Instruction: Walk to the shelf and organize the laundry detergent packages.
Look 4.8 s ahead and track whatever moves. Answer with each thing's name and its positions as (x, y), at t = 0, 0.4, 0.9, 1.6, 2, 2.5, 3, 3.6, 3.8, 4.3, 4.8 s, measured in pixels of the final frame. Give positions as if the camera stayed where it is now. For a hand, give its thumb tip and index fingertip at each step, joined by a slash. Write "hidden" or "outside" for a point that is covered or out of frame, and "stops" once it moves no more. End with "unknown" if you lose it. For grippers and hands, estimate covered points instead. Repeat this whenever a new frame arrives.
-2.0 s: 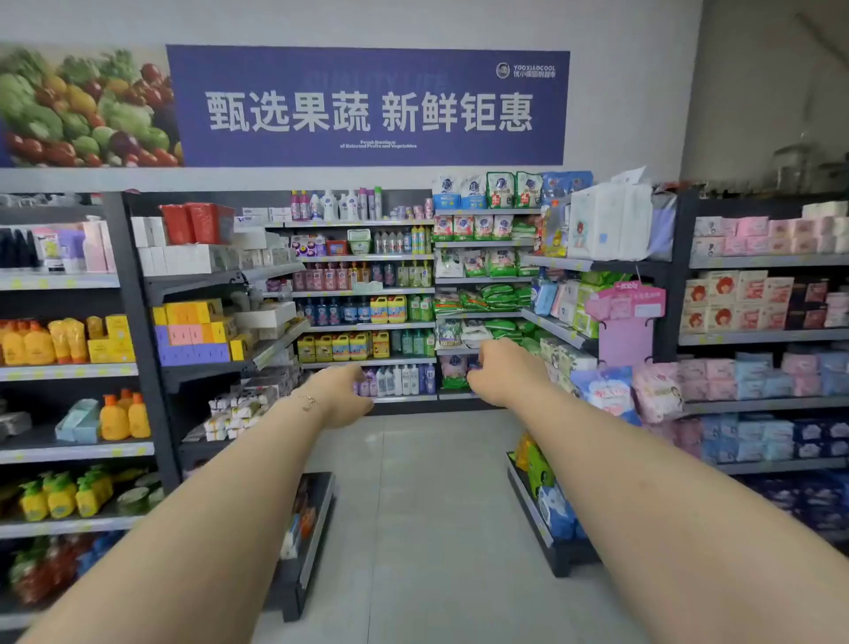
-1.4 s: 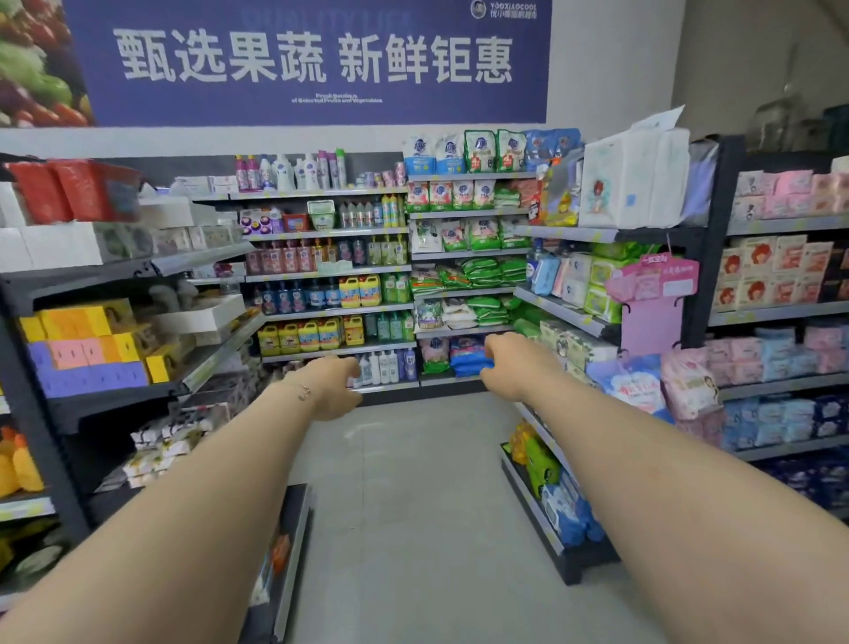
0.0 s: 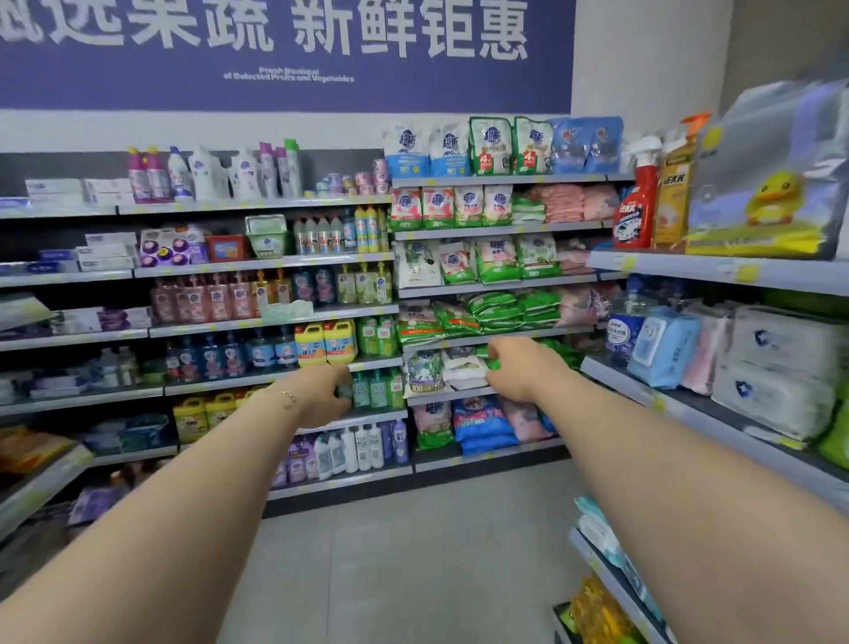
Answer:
left hand: (348, 399)/(349, 383) (380, 355)/(382, 343) (410, 312)/(411, 306) (427, 293)/(429, 289) (446, 280)/(447, 278) (482, 279)/(486, 275) (534, 269)/(539, 264) (604, 266)/(609, 263) (626, 259)/(632, 256) (678, 264)/(687, 260) (734, 263)/(744, 259)
right hand: (490, 369)/(492, 357) (478, 336)/(481, 328) (467, 291)/(470, 289) (471, 283)/(473, 282) (476, 272)/(479, 270) (511, 273)/(515, 273) (566, 263)/(569, 263) (630, 262)/(634, 262) (650, 256)/(657, 256) (703, 261)/(709, 260) (766, 261)/(770, 261)

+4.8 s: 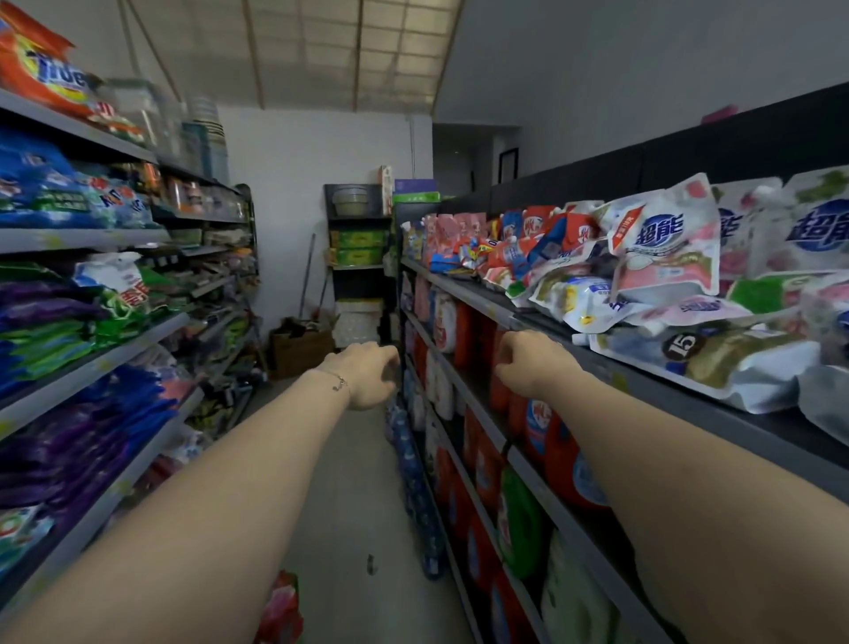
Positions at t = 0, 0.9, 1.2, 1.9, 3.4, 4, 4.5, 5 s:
left hand: (398, 380)/(398, 359) (374, 324)/(375, 313) (355, 315)/(357, 305) (382, 297)/(382, 290) (412, 262)/(418, 257) (432, 253)/(439, 247) (444, 251)/(450, 247) (458, 261)/(462, 261)
right hand: (499, 363)/(507, 362) (429, 312)/(433, 309) (405, 307)/(408, 301) (419, 283)/(423, 281) (431, 253)/(434, 251) (442, 247)/(446, 246) (444, 244)/(447, 245) (447, 250)/(453, 246)

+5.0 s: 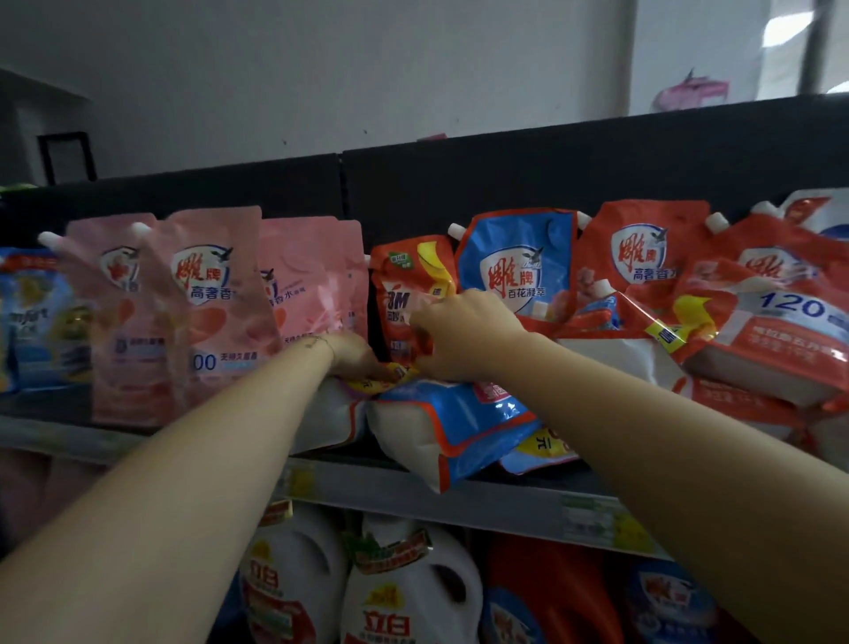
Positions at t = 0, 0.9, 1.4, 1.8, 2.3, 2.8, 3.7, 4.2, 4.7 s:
red OMO detergent pouch with purple base: (342, 402) (351, 343) (354, 326) (381, 332) (366, 317) (360, 298) (350, 241) stops
red Diao detergent pouch: (537, 327) (537, 327) (537, 327) (537, 327) (537, 327) (437, 328) (449, 300) (426, 213) (418, 303)
left hand: (400, 375)/(378, 370) (331, 298)/(337, 329) (371, 339)/(332, 306) (376, 355)/(337, 316) (367, 372)/(350, 380) (399, 291)/(422, 347) (427, 277)/(408, 239) (392, 244)/(403, 224) (375, 350)/(361, 338)
right hand: (406, 350)/(415, 330) (377, 303)/(419, 321) (398, 261)/(392, 264) (391, 246)/(398, 242) (375, 313)/(383, 304) (440, 308)/(441, 301) (425, 344)/(456, 314) (403, 324)/(404, 289) (406, 358)/(441, 362)

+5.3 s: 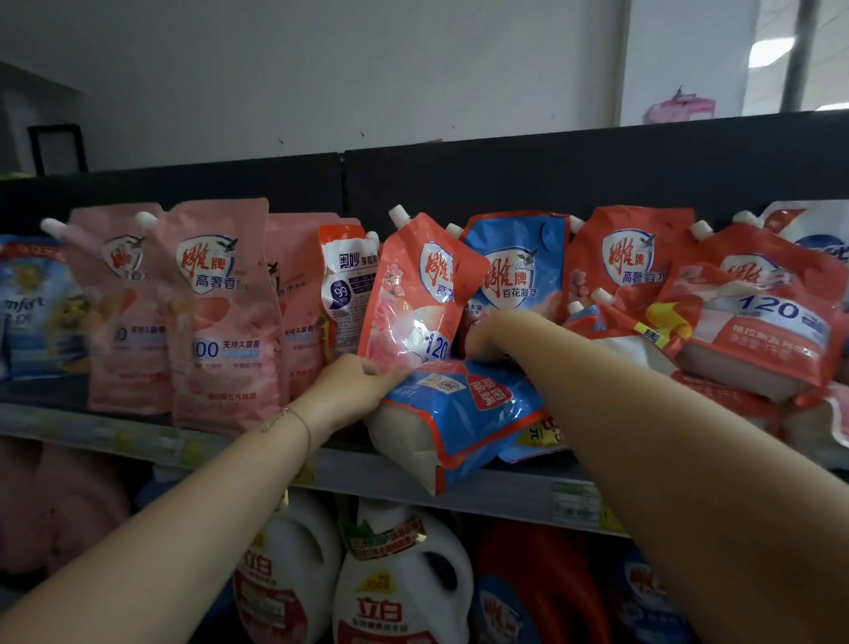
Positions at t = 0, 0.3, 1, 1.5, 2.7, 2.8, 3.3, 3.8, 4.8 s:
blue Diao detergent pouch: (458, 414) (453, 399) (381, 346) (385, 327) (372, 337) stops
red OMO detergent pouch: (624, 339) (624, 339) (624, 339) (624, 339) (591, 391) (589, 393) (570, 354) (555, 197) (579, 288)
red OMO detergent pouch: (535, 438) (535, 438) (535, 438) (535, 438) (535, 438) (535, 438) (535, 438) (535, 438) (544, 416)
left hand: (414, 366)/(389, 393) (406, 362)/(380, 393) (413, 411)/(354, 367) (415, 398)/(341, 360) (565, 346)/(549, 372) (583, 337)/(569, 367) (559, 290)/(529, 316) (547, 210)/(494, 202) (599, 417)/(553, 393)
right hand: (462, 352)/(472, 341) (458, 319)/(472, 313) (372, 311)/(374, 274) (423, 418)/(426, 304) (585, 336)/(633, 369) (592, 346)/(620, 368) (585, 334)/(584, 330) (572, 271)/(591, 245) (555, 391)/(557, 388)

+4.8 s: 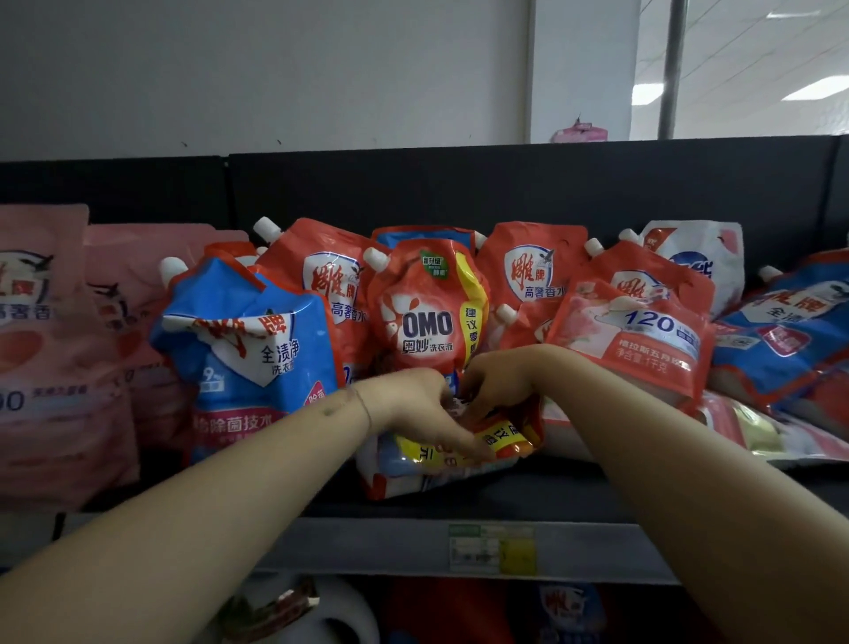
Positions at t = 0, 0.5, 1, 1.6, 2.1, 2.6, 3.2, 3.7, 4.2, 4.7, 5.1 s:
red OMO detergent pouch: (444, 449) (457, 408) (413, 319) (405, 354) (386, 354) stops
red Diao 120 detergent pouch: (634, 332) (634, 332) (634, 332) (634, 332) (637, 331) (614, 335) (613, 324) (560, 361) (543, 362) stops
red Diao detergent pouch: (564, 425) (564, 425) (564, 425) (564, 425) (564, 425) (564, 425) (564, 425) (597, 416) (633, 405) (616, 403) (615, 403)
left hand: (496, 448)/(455, 421) (442, 365)/(447, 369) (374, 292)/(386, 314) (372, 363)/(348, 306) (518, 381)/(523, 366) (609, 309)/(541, 323) (601, 309)/(579, 322) (500, 368)/(504, 381) (482, 375)/(476, 388) stops
right hand: (459, 417)/(463, 412) (484, 301)/(483, 315) (516, 306)/(536, 304) (415, 421)/(445, 338) (547, 353)/(554, 357) (667, 330)/(704, 311) (636, 341)/(704, 299) (575, 422)/(639, 316) (639, 338)/(639, 344) (593, 345)/(616, 359) (588, 335)/(598, 337)

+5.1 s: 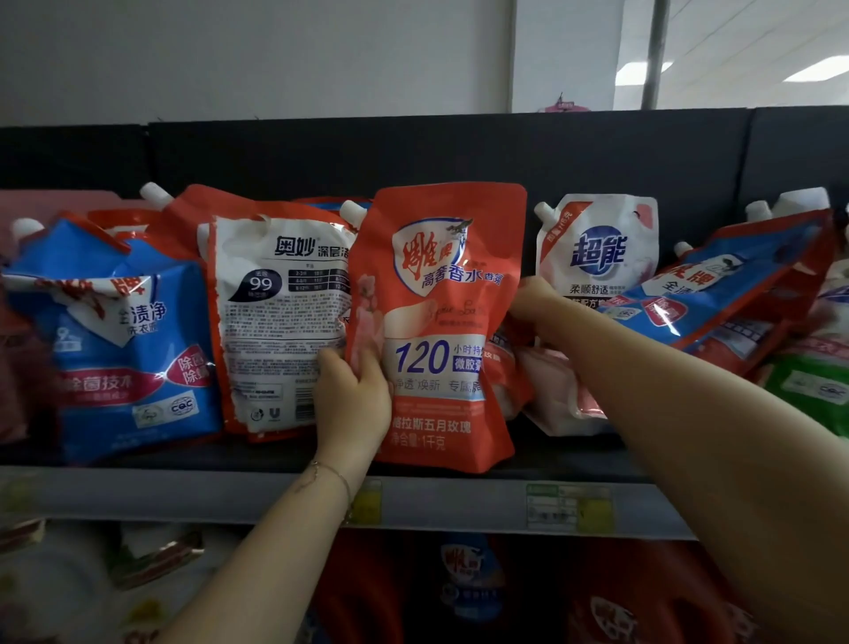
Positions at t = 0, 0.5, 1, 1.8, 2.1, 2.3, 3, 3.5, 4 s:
red Diao 120 detergent pouch: (435, 328) (440, 329) (450, 316) (444, 295) (438, 300) stops
red Diao detergent pouch: (508, 372) (523, 267) (542, 248) stops
blue Diao detergent pouch: (710, 285) (710, 285) (710, 285) (710, 285) (710, 285) (710, 285) (693, 305) (662, 271) hidden
white and pink detergent pouch: (564, 394) (564, 394) (564, 394) (564, 394) (564, 394) (564, 394) (649, 389) (724, 349) (746, 280)
left hand: (362, 339)/(361, 356) (359, 338)/(358, 355) (362, 332)/(369, 339) (446, 309)/(435, 281) (528, 349)/(531, 343) (618, 371)/(611, 363) (720, 391)/(724, 378) (694, 315)/(675, 329) (636, 198)/(637, 230)
right hand: (488, 307)/(497, 308) (493, 262)/(495, 264) (505, 384)/(476, 355) (481, 373)/(516, 328) (593, 384)/(610, 369) (676, 386)/(692, 383) (697, 303)/(689, 314) (669, 208)/(664, 245) (811, 313)/(731, 303)

